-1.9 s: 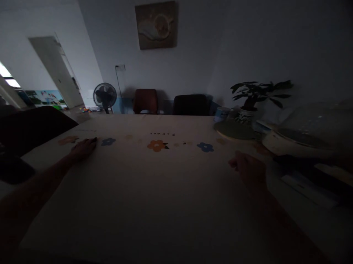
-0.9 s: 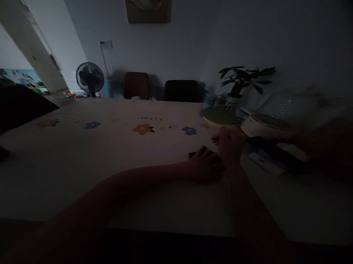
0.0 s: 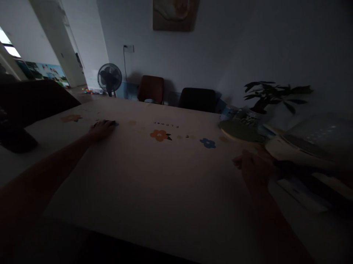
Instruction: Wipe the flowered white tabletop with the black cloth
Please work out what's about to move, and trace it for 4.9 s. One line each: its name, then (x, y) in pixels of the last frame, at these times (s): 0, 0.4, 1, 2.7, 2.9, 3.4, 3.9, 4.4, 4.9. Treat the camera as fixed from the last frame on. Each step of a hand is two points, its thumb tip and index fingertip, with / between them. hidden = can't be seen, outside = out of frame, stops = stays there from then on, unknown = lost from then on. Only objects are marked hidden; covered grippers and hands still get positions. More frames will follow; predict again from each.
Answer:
black cloth: (109, 125) (145, 129) (233, 156) hidden hidden (192, 204) (198, 152) (141, 139) hidden
left hand: (115, 125)/(114, 122) (155, 133)/(155, 129) (252, 167)/(247, 159) unknown
right hand: (242, 152)/(235, 160) (245, 148)/(236, 159) (280, 152)/(260, 158) unknown

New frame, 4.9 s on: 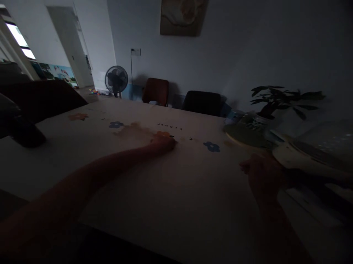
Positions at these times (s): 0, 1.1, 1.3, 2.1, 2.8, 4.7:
black cloth: hidden (175, 123) (167, 133) (177, 128) (171, 150) hidden
right hand: (252, 157)/(241, 164) (255, 153)/(242, 166) (253, 155)/(240, 166) (246, 153)/(235, 166) (247, 153)/(234, 166) (258, 157)/(246, 165)

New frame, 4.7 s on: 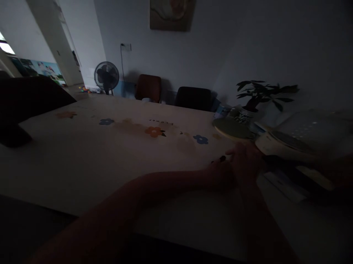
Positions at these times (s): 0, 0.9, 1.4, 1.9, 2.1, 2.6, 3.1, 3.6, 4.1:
black cloth: hidden (70, 132) (117, 128) (139, 128) (174, 137) (219, 146) (190, 134) (124, 116) (110, 114)
right hand: (239, 145)/(228, 153) (229, 145)/(221, 153) (226, 145)/(219, 154) (231, 140)/(222, 153) (232, 141)/(222, 153) (238, 142)/(229, 154) (233, 143)/(225, 155) (231, 146)/(224, 157) (218, 158)/(216, 164)

